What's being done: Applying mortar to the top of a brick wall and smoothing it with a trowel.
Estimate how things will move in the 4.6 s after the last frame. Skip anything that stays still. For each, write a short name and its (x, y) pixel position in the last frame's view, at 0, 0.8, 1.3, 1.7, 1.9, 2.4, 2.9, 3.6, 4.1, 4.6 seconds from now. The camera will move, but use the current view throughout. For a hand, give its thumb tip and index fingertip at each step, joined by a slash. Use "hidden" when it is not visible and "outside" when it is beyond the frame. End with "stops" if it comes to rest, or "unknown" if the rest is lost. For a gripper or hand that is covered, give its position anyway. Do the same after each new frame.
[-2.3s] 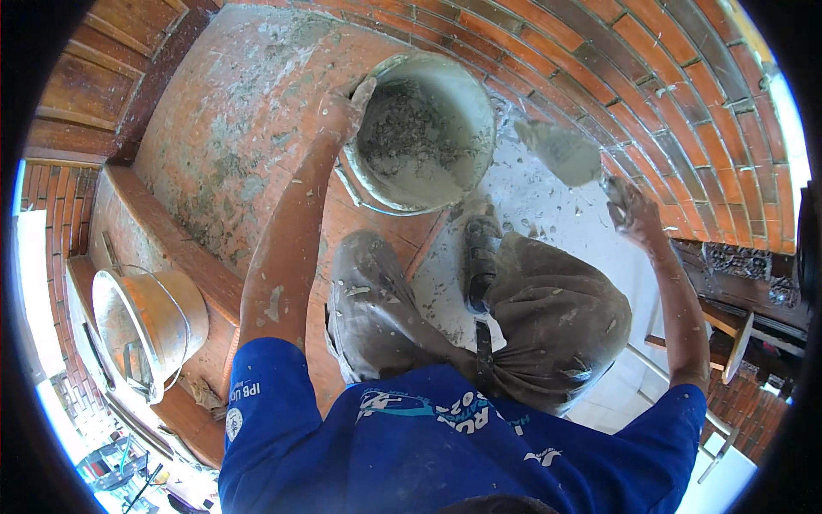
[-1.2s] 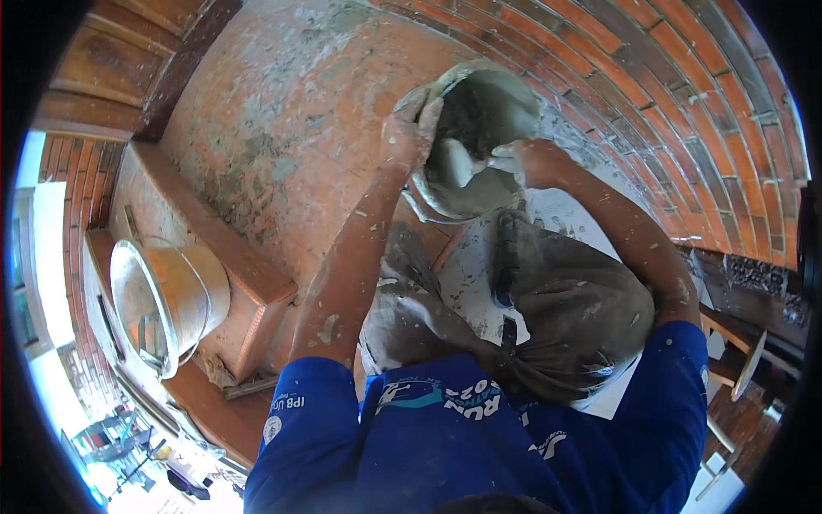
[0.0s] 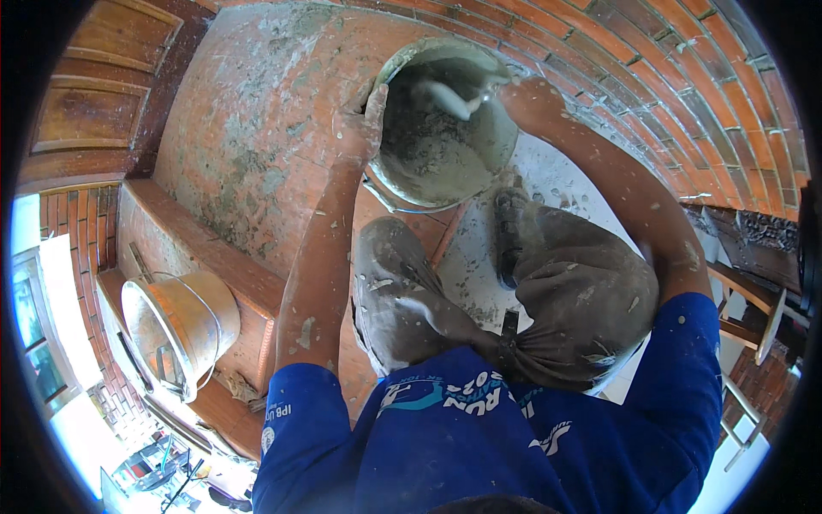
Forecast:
grey mortar bucket: (442, 125) (452, 120) (454, 124) (438, 124) (450, 116) (378, 132) (390, 124) (412, 129) stops
pointed mortar trowel: (456, 100) (449, 81) (433, 132) (435, 150) (459, 153) (562, 100) (727, 79) hidden hidden hidden
left hand: (384, 88)/(374, 82) (398, 83)/(388, 75) (405, 84)/(398, 75) (381, 93)/(373, 86) (393, 82)/(388, 80) (354, 125)/(343, 116) (293, 182)/(289, 174) (297, 228)/(285, 216) (328, 225)/(308, 210) unknown
right hand: (502, 103)/(505, 99) (494, 96)/(492, 85) (473, 117)/(476, 115) (502, 146)/(476, 131) (529, 156)/(503, 138) (616, 196)/(627, 147) (694, 185)/(694, 146) unknown

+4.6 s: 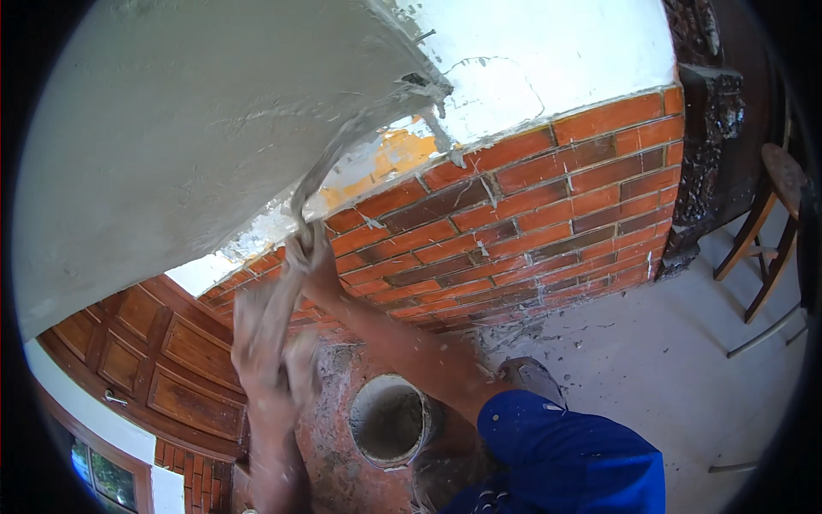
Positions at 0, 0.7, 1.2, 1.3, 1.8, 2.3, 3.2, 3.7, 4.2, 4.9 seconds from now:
grey mortar bucket: (389, 420) (389, 420) (389, 420) (389, 420) (389, 420) (389, 420) (389, 420) (389, 420) (414, 413) (436, 412)
pointed mortar trowel: (315, 177) (344, 155) (369, 165) (352, 159) (302, 173) (352, 151) (345, 172) (291, 281) (420, 412) (434, 428)
left hand: (308, 325)/(293, 270) (130, 20)/outside (131, 31)/outside (128, 32)/outside unknown
right hand: (293, 239)/(302, 225) (305, 185)/(313, 182) (330, 201)/(341, 202) (323, 189)/(335, 186) (269, 209)/(279, 204) (324, 190)/(336, 179) (307, 226)/(324, 222) (309, 348)/(312, 338) (444, 421)/(443, 413) (451, 415)/(448, 413)

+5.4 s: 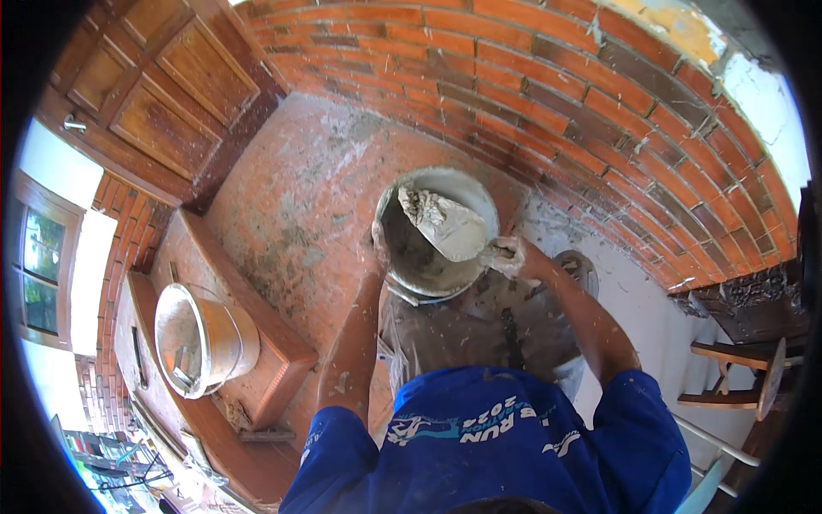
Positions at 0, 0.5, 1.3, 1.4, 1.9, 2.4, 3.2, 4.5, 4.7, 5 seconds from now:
grey mortar bucket: (435, 234) (407, 233) (430, 230) (439, 230) (443, 229) (430, 227) (445, 241) (456, 244) (448, 249) (448, 232)
pointed mortar trowel: (452, 229) (483, 171) outside outside outside outside outside outside outside (484, 159)
left hand: (378, 221)/(380, 223) (364, 223)/(367, 215) (397, 200)/(387, 197) (405, 198)/(396, 196) (408, 203)/(398, 199) (394, 204)/(383, 198) (421, 205)/(407, 197) (426, 219)/(412, 209) (419, 220)/(410, 210) (398, 211)/(393, 199)
right hand: (492, 264)/(488, 257) (496, 231)/(493, 226) outside outside outside outside outside outside (451, 31)/(449, 41) (518, 189)/(523, 191)

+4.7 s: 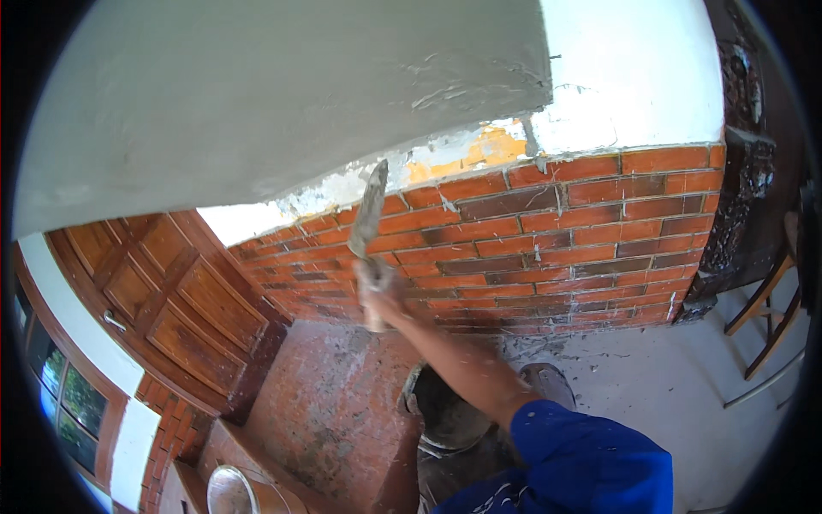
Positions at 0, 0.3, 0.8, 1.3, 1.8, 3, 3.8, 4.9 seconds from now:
grey mortar bucket: (446, 409) (442, 396) (433, 393) (439, 389) (445, 393) (404, 403) stops
pointed mortar trowel: (367, 221) (439, 331) (531, 341) (512, 360) (486, 370) (435, 376) (420, 396) (432, 405)
pale orange plastic bucket: (247, 492) (247, 492) (247, 492) (247, 492) (247, 492) (247, 492) (247, 492) (231, 466)
rectangular plastering float: hidden outside outside outside outside outside outside (208, 487)
left hand: (411, 395)/(405, 390) (395, 394)/(389, 386) (383, 390)/(383, 390) (393, 383)/(391, 384) (414, 379)/(408, 376) outside outside (232, 495)/(230, 496)
right hand: (360, 264)/(365, 269) (464, 343)/(473, 342) (546, 346)/(548, 332) (521, 353)/(517, 343) (501, 366)/(501, 357) (438, 392)/(437, 387) (385, 414)/(381, 404) (329, 492)/(335, 477)

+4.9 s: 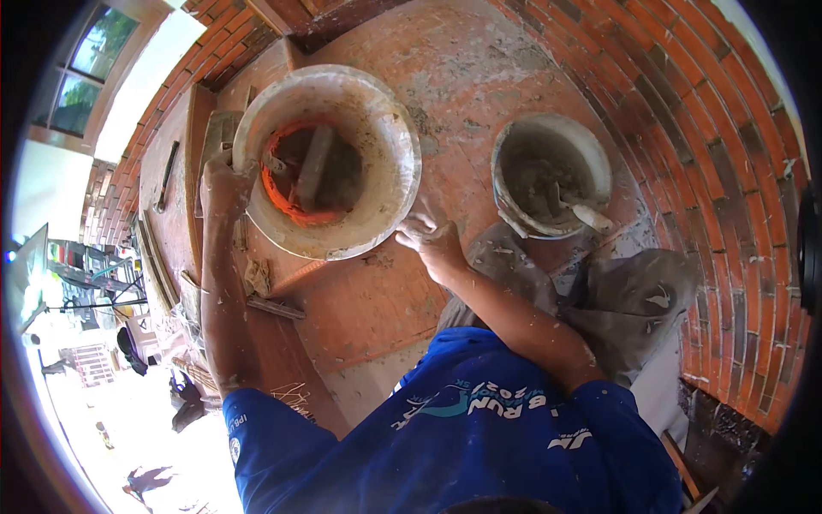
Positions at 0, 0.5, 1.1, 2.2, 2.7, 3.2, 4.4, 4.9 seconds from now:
pointed mortar trowel: (568, 206) (568, 206) (568, 206) (568, 206) (568, 206) hidden (585, 162) (630, 137)
pale orange plastic bucket: (327, 163) (403, 139) (454, 130) (491, 124) (424, 91) (279, 190) (259, 202) (259, 202)
rectangular plastering float: (221, 144) (305, 88) (381, 48) (441, 24) (301, 71) hidden (334, 111) (524, 161)
left hand: (252, 160)/(247, 158) (344, 114)/(331, 103) (431, 90)/(407, 72) (496, 84)/(472, 58) (333, 69)/(325, 69) (214, 198)/(216, 190) (291, 136)/(321, 120) (511, 186)/(528, 180)
right hand: (403, 221)/(418, 196) (448, 210)/(463, 187) (477, 201)/(472, 192) (496, 195)/(489, 184) (503, 148)/(507, 125) (539, 157)/(546, 147) (621, 205)/(623, 196) (648, 218)/(640, 208)

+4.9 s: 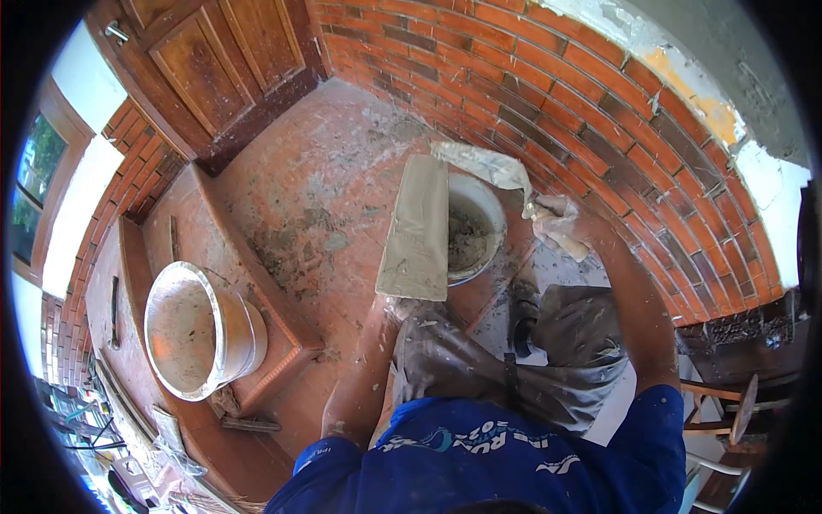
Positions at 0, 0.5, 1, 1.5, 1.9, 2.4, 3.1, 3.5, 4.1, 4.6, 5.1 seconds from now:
pointed mortar trowel: (495, 170) (464, 200) (508, 203) (523, 261) (486, 243) (498, 262) (478, 263) (481, 243) (513, 248) (540, 270) (524, 252)
rectangular plastering float: (416, 227) (444, 237) (430, 233) (427, 239) (453, 251) (440, 264) (427, 239) (406, 233) (342, 250) (326, 238) (172, 361)
left hand: (412, 253)/(425, 242) (419, 256)/(436, 249) (423, 252)/(429, 241) (416, 249)/(430, 247) (446, 252)/(461, 249) (414, 263)/(426, 259) (395, 246)/(398, 241) (387, 252)/(388, 240) (340, 258)/(337, 241) (342, 260)/(319, 237) (148, 350)/(144, 345)
right hand: (537, 226)/(529, 221) (517, 218)/(511, 248) (519, 268)/(519, 260) (540, 321)/(542, 306) (485, 299)/(487, 280) (497, 280)/(501, 270) (501, 326)/(501, 315) (488, 297)/(488, 295) (504, 304)/(510, 295) (540, 324)/(547, 323) (526, 306)/(531, 305)

